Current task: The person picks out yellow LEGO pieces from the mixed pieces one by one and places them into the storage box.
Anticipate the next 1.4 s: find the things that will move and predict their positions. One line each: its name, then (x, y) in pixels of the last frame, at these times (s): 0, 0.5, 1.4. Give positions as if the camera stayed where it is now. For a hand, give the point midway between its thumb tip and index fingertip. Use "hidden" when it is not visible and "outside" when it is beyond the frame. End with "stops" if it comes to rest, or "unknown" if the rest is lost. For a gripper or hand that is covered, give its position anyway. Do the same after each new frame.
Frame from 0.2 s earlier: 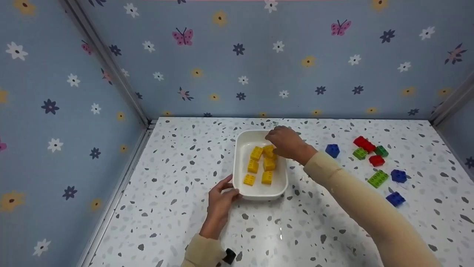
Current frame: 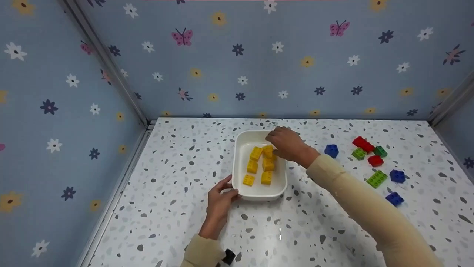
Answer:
right hand: (264, 143) (273, 139) (298, 147)

